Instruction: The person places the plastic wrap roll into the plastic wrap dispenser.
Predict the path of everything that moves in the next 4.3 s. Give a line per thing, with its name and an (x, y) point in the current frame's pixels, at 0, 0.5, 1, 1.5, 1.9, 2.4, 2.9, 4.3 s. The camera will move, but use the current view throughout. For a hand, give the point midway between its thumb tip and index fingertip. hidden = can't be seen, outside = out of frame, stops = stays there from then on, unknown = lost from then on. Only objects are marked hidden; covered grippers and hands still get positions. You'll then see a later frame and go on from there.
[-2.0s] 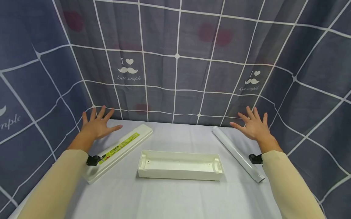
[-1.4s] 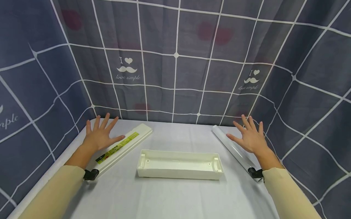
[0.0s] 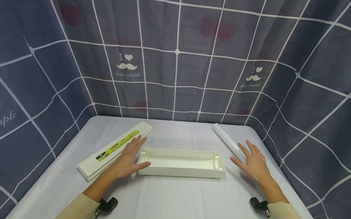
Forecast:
left hand: (146, 152) (146, 157) (144, 159) stops
right hand: (236, 152) (241, 154) (246, 155) (247, 156) (246, 159) (246, 160) (245, 161) (243, 159)

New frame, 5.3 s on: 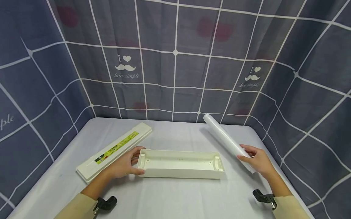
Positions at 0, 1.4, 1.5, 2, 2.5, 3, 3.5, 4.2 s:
white plastic wrap roll: (229, 142) (212, 132) (210, 132) (201, 136) (194, 139) (189, 142) (183, 149) (180, 155)
right hand: (239, 152) (225, 146) (224, 146) (217, 149) (212, 151) (209, 153) (205, 155) (203, 160)

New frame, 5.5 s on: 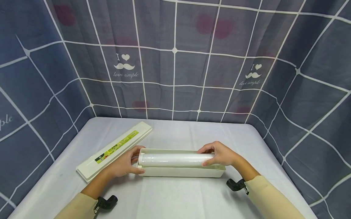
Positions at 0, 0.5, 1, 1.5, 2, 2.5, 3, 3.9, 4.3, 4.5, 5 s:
right hand: (199, 162) (198, 162) (199, 162) (200, 163) (200, 164) (202, 161) (210, 156) (218, 155) (216, 161) stops

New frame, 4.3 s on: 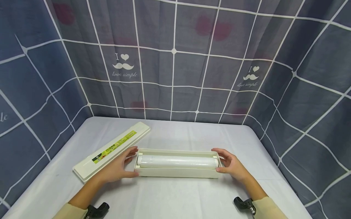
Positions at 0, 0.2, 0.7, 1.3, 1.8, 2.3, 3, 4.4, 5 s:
left hand: (136, 162) (131, 163) (112, 164) (100, 170) (89, 169) (84, 169) (85, 169) stops

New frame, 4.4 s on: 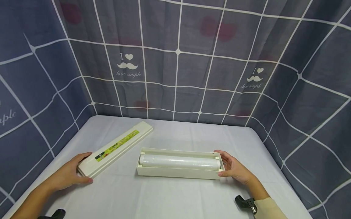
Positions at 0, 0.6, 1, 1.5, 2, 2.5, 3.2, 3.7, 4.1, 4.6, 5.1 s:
white dispenser lid with green label: (117, 147) (117, 146) (116, 146) (117, 146) (117, 144) (120, 141) (126, 134) (134, 130) (140, 130) (153, 130) (164, 135)
left hand: (88, 168) (89, 168) (89, 167) (89, 167) (88, 165) (92, 161) (100, 152) (107, 148) (113, 148) (121, 148) (130, 150)

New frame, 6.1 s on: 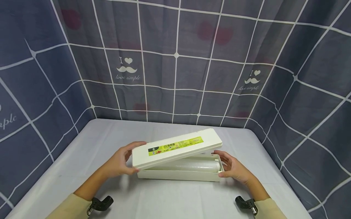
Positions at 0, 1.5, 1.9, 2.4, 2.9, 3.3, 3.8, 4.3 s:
white dispenser lid with green label: (176, 147) (180, 157) stops
right hand: (216, 164) (215, 156) (215, 158) (215, 160) stops

